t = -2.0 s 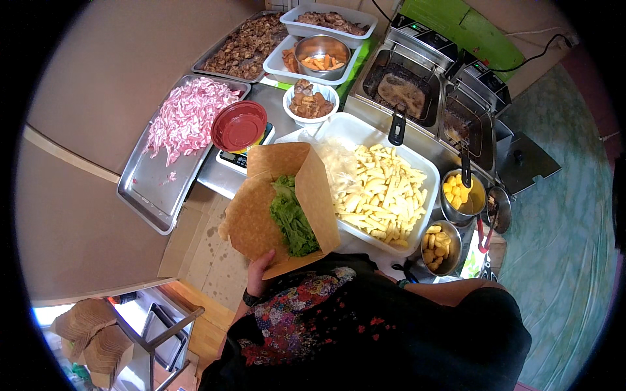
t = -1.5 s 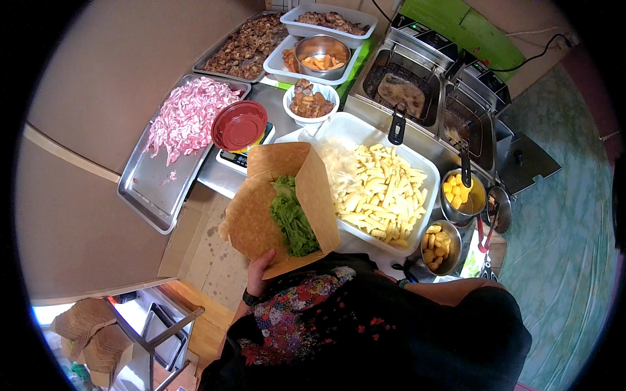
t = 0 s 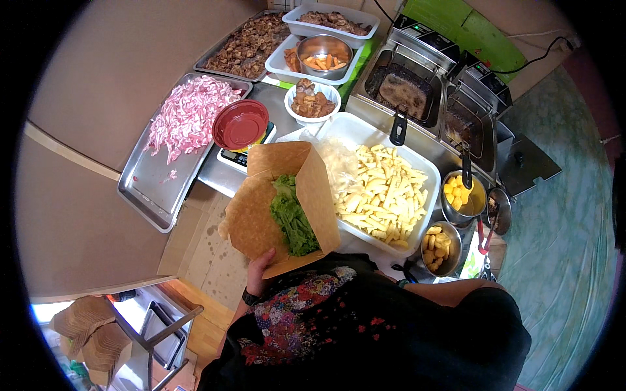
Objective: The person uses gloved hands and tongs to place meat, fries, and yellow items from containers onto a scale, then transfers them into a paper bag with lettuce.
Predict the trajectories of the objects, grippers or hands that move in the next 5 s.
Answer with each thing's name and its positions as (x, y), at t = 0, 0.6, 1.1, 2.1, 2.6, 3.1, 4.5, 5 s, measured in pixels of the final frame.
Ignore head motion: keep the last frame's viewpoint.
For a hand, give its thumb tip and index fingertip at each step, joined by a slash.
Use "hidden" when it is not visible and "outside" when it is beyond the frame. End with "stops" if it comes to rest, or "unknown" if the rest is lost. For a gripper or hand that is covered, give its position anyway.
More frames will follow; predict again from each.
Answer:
brown paper takeout box with lettuce: (283, 209) (282, 209) (284, 209) (260, 194) (220, 185) (195, 192) (306, 135) (324, 106)
dark wire fryer basket: (402, 93) (402, 93) (402, 93) hidden hidden hidden (395, 73) (419, 51)
left hand: (270, 250)/(277, 245) (269, 250)/(277, 243) (271, 250)/(277, 242) (271, 241)/(270, 237) (246, 222)/(245, 224) (223, 230)/(220, 226) (278, 182)/(283, 171) (296, 137)/(304, 132)
right hand: (369, 269)/(365, 274) (369, 270)/(365, 275) (371, 271)/(367, 276) (289, 207)/(297, 207) (244, 216)/(253, 213) (235, 204)/(244, 202) (400, 125)/(390, 123) (412, 128)/(403, 125)

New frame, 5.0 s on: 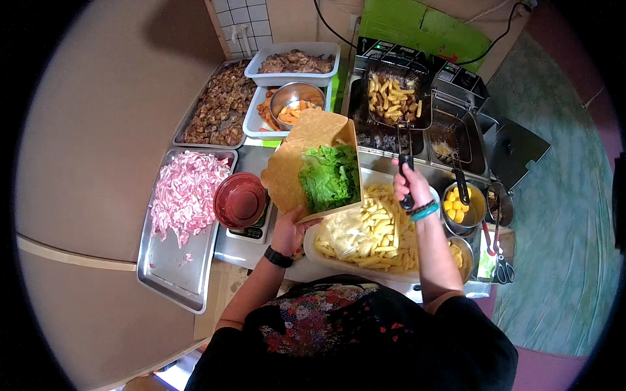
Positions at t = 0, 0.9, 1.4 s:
brown paper takeout box with lettuce: (316, 168) (314, 175) (312, 187)
dark wire fryer basket: (396, 98) (387, 115) (387, 120)
left hand: (299, 207)/(305, 198) (295, 213)/(301, 203) (294, 228)/(299, 217)

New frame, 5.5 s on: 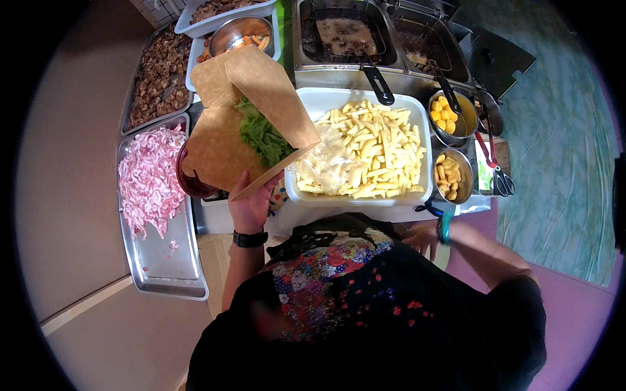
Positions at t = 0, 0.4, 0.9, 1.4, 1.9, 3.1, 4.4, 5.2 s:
brown paper takeout box with lettuce: (247, 122) (248, 122) (191, 152) (247, 95) (256, 97) stops
single pale french fry: hidden hidden hidden (384, 109) (385, 122) (380, 139) hidden hidden
left hand: (242, 172)/(261, 162) (238, 173)/(248, 157) (193, 196)/(202, 184) (229, 130)/(237, 123) (233, 127)/(235, 124) (382, 144)/(381, 137) (335, 223)/(349, 216) (233, 170)/(243, 162)
right hand: (397, 240)/(400, 248) (384, 106)/(386, 104) (379, 107)/(381, 103) (389, 112)/(390, 110) (393, 127)/(394, 123) (392, 142)/(395, 139) (413, 211)/(407, 210) (400, 198)/(395, 201)

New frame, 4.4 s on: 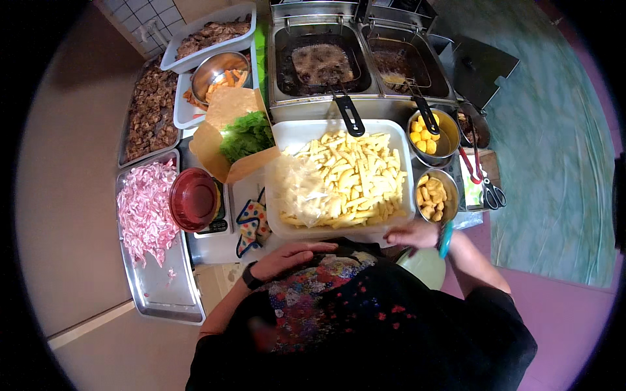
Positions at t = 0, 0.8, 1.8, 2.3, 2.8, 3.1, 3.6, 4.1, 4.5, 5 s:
brown paper takeout box with lettuce: (236, 136) (236, 136) (229, 128) (252, 126) (253, 126) (257, 124) (264, 123) (264, 127) (266, 130) (270, 126)
dark wire fryer basket: (322, 63) (322, 63) (327, 43) (322, 43) (319, 46) (324, 43) (316, 53) (316, 52) (319, 47) (322, 48)
left hand: (312, 256)/(327, 247) (219, 207)/(230, 198) (224, 164)/(231, 157) (246, 164)/(249, 154) (249, 165)/(252, 156) (253, 166)/(254, 156) (262, 168)/(260, 162) (260, 168)/(258, 161) stops
right hand: (393, 238)/(389, 237) (383, 225)/(379, 228) (354, 97)/(345, 98) (350, 110)/(337, 107) (353, 113)/(340, 110) (357, 115)/(343, 110) (357, 112)/(342, 110) (361, 116)/(345, 112) (365, 117)/(348, 111) (361, 124)/(346, 118)

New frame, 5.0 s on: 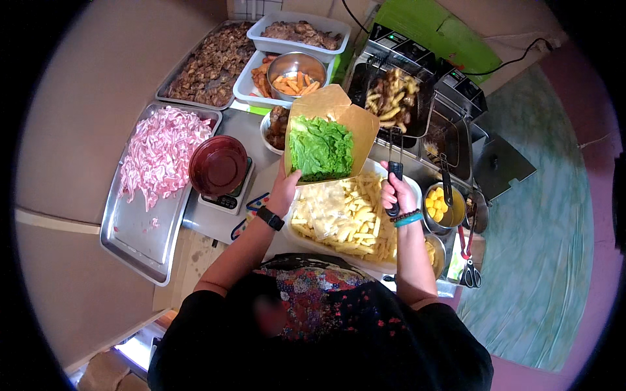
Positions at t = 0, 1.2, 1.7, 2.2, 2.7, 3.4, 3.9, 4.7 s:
brown paper takeout box with lettuce: (328, 139) (345, 132) (342, 137) (331, 147) (330, 144) (336, 166) (352, 185) (376, 211)
dark wire fryer basket: (396, 100) (403, 70) (393, 88) (353, 102) (428, 61) (398, 84) (397, 91) (397, 91)
silver wire fryer basket with nuggets: (442, 143) (442, 143) (442, 143) (442, 143) (442, 143) (442, 143) (443, 142) (465, 137)
left hand: (296, 174)/(296, 159) (312, 152)/(305, 138) (303, 145)/(306, 139) (301, 149)/(305, 144) (286, 155)/(305, 161) (290, 174)/(305, 173) (309, 185)/(321, 185) (338, 204)/(346, 204)
right hand: (398, 174)/(388, 164) (395, 184)/(392, 171) (386, 195)/(392, 177) (386, 201)/(390, 182) (413, 158)/(402, 143) (407, 125)/(393, 121) (441, 183)/(436, 185) (447, 192)/(442, 185)

